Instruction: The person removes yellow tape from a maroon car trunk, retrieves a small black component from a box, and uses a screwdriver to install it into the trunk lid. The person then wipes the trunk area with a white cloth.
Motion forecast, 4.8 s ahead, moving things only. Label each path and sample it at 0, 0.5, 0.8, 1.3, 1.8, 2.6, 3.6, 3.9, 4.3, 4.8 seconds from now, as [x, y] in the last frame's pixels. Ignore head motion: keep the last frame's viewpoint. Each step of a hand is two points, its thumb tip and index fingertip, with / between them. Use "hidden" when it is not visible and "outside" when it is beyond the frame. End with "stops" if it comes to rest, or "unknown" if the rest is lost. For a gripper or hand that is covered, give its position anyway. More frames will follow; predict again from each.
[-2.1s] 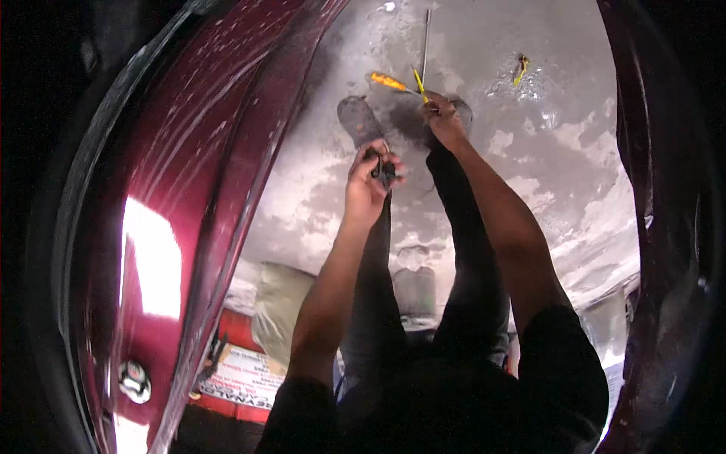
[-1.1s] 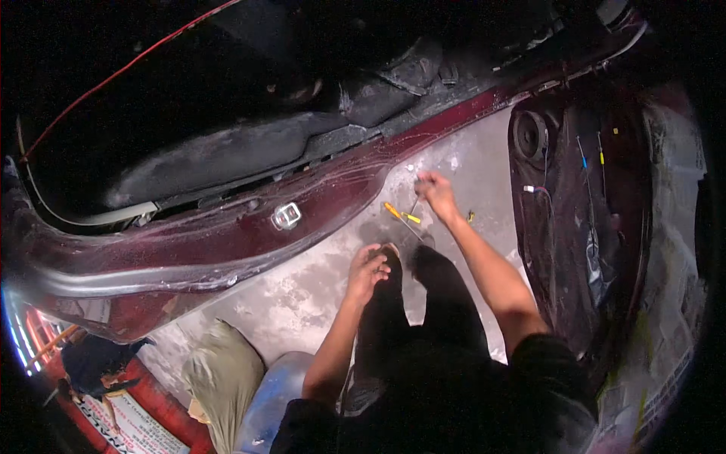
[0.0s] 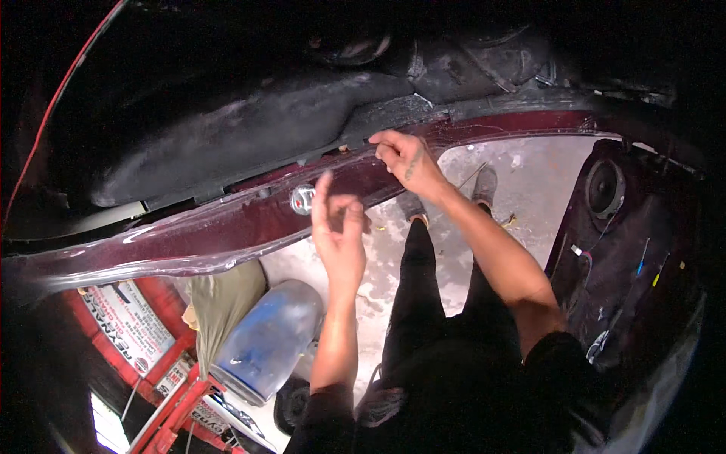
small black door switch: [339, 216] [351, 196] [337, 201] [337, 194] [329, 203] [327, 199] [339, 189] [339, 189] [345, 188] [350, 186]
left hand: [356, 205]/[328, 178] [361, 189]/[300, 166] [352, 197]/[293, 167] [351, 193]/[293, 156] [345, 210]/[301, 149] [340, 202]/[297, 151] [341, 180]/[301, 142] [338, 181]/[304, 142] [340, 179]/[304, 141] [345, 176]/[304, 143]
right hand: [385, 146]/[377, 137] [382, 164]/[371, 144] [388, 154]/[371, 141] [383, 159]/[372, 142] [386, 163]/[380, 140] [351, 137]/[335, 85] [394, 156]/[386, 129] [378, 176]/[367, 144] [373, 183]/[360, 142] [368, 177]/[350, 143]

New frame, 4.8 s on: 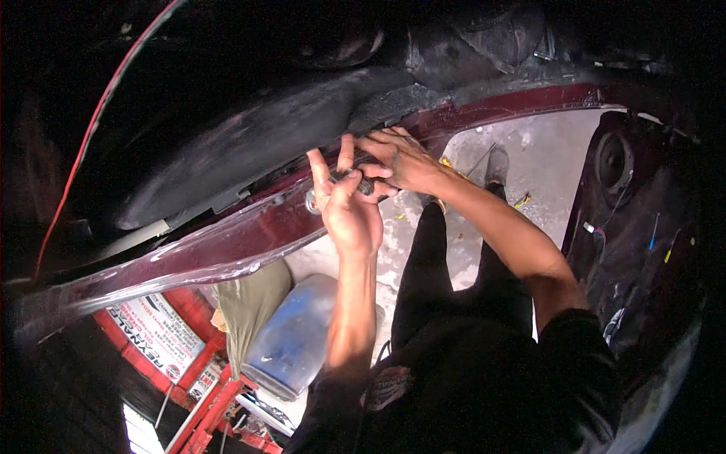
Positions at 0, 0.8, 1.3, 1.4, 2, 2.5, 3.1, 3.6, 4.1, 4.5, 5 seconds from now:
small black door switch: [358, 184] [349, 185] [342, 190] [343, 190] [344, 193] [343, 190] [341, 189] [339, 190] [335, 191] [339, 195] [372, 192]
small white wire connector: [350, 143] [350, 143] [350, 143] [350, 143] [350, 143] [350, 143] [350, 143] [352, 144] [365, 149] [365, 153] [360, 155]
left hand: [353, 176]/[311, 147] [344, 177]/[319, 143] [338, 181]/[315, 141] [340, 182]/[318, 141] [340, 185]/[320, 145] [336, 185]/[313, 142] [336, 186]/[317, 143] [335, 187]/[318, 146] [332, 189]/[316, 147] [333, 189]/[324, 149] [357, 168]/[368, 165]
right hand: [377, 172]/[356, 140] [375, 162]/[359, 144] [378, 159]/[357, 143] [379, 158]/[358, 142] [377, 158]/[357, 143] [383, 162]/[360, 142] [384, 150]/[370, 131] [379, 156]/[367, 135] [371, 152]/[354, 146] [372, 154]/[353, 149] [375, 145]/[368, 132]

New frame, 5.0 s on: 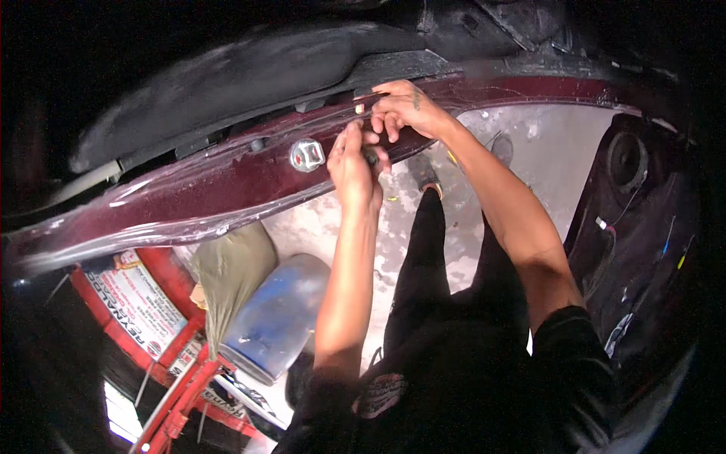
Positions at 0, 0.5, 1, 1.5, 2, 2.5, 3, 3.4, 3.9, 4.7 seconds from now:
small black door switch: [370, 155] [375, 129] [377, 145] [377, 139] [376, 130] [373, 122] [379, 123] [384, 120] [383, 120] [386, 114]
small white wire connector: [360, 109] [349, 114] [354, 113] [353, 114] [343, 121] [333, 128] [331, 130] [332, 128] [335, 126] [340, 126]
left hand: [355, 125]/[368, 125] [363, 111]/[370, 113] [378, 146]/[364, 123] [384, 145]/[372, 130] [378, 138]/[373, 123] [379, 128]/[379, 114] [374, 125]/[382, 119] [376, 124]/[382, 114] [383, 129]/[377, 115] [390, 127]/[384, 120]
right hand: [377, 106]/[370, 93] [382, 106]/[372, 105] [385, 104]/[376, 94] [385, 105]/[376, 92] [382, 105]/[382, 107] [381, 102]/[383, 105] [380, 99]/[382, 104] [380, 101]/[382, 103] [381, 99]/[380, 102] [384, 95]/[383, 96]

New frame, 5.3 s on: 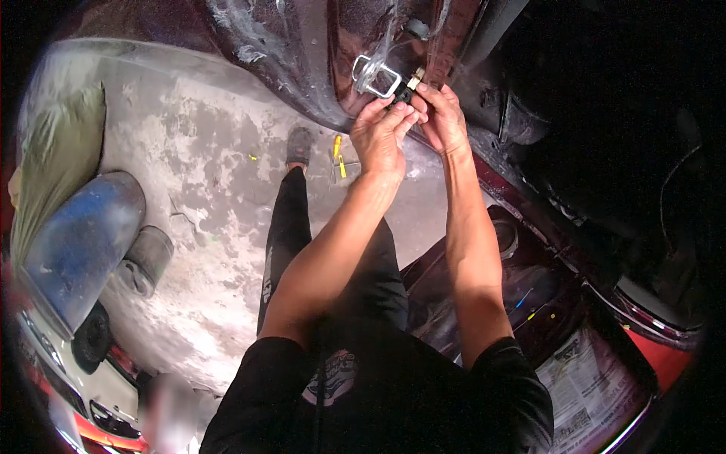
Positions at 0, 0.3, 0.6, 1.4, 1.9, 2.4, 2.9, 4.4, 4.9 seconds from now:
small black door switch: [404, 95] [402, 94] [402, 92] [402, 94] [406, 88] [389, 93] [391, 87] [397, 92] [397, 86]
small white wire connector: [414, 83] [412, 83] [411, 82] [409, 81] [409, 81] [398, 80] [399, 79] [407, 77] hidden
left hand: [402, 106]/[390, 96] [399, 106]/[389, 95] [401, 104]/[389, 96] [404, 102]/[394, 95] [405, 96]/[401, 87] [399, 93]/[393, 83] [396, 98]/[388, 84] [400, 104]/[391, 86] [404, 98]/[394, 77]
right hand: [420, 86]/[418, 84] [420, 86]/[417, 86] [419, 86]/[417, 84] [417, 86]/[414, 87] [416, 90]/[416, 91] [414, 92]/[407, 82] [412, 118]/[413, 82] [410, 108]/[409, 91] [413, 100]/[411, 85]

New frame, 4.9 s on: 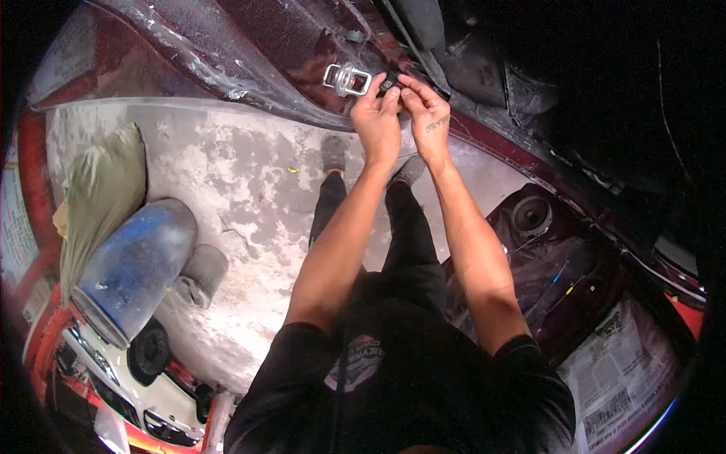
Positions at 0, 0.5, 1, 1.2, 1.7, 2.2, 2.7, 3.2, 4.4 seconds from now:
yellow-handled screwdriver: [370, 157] [370, 157] [370, 157] [370, 157] [370, 157] [370, 157] [370, 157] [373, 148] [351, 218]
left hand: [396, 92]/[385, 76] [400, 88]/[391, 77] [398, 82]/[385, 71] [398, 86]/[379, 72] [389, 82]/[379, 73] [383, 89]/[372, 71] [316, 194]/[317, 186] [294, 195]/[298, 187] [389, 84]/[396, 80]
right hand: [406, 92]/[402, 79] [408, 99]/[406, 80] [410, 102]/[407, 81] [410, 106]/[407, 87] [408, 118]/[403, 108] [377, 206]/[374, 188] [372, 201]/[371, 196] [365, 151]/[373, 146] [329, 221]/[336, 210]

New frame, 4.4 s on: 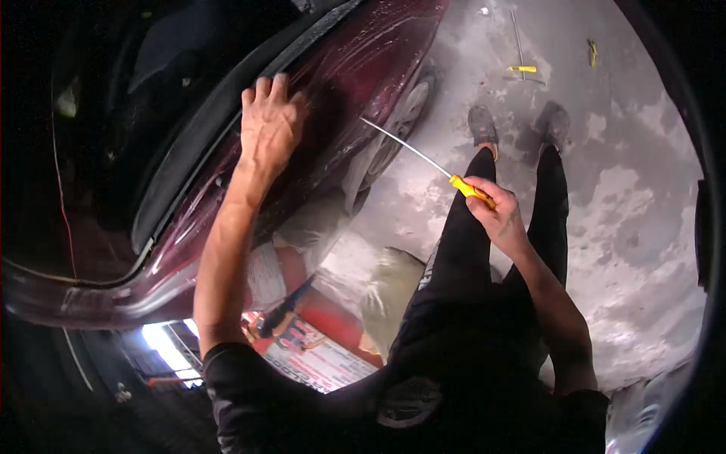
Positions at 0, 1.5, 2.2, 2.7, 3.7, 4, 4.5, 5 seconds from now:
yellow-handled screwdriver: [456, 182] [392, 184] [376, 171] [374, 167] [410, 145] [408, 142] [417, 134] [419, 144]
left hand: [303, 103]/[302, 94] [274, 105]/[292, 83] [275, 102]/[294, 84] [275, 103]/[294, 85] [359, 132]/[365, 145] [349, 114]/[365, 119] [335, 99]/[349, 99] [364, 111]/[379, 111]
right hand: [473, 197]/[470, 179] [400, 204]/[395, 180] [387, 193]/[379, 170] [394, 191]/[379, 166] [405, 151]/[404, 142] [412, 158]/[416, 149] [438, 154]/[435, 150] [444, 156]/[441, 153]

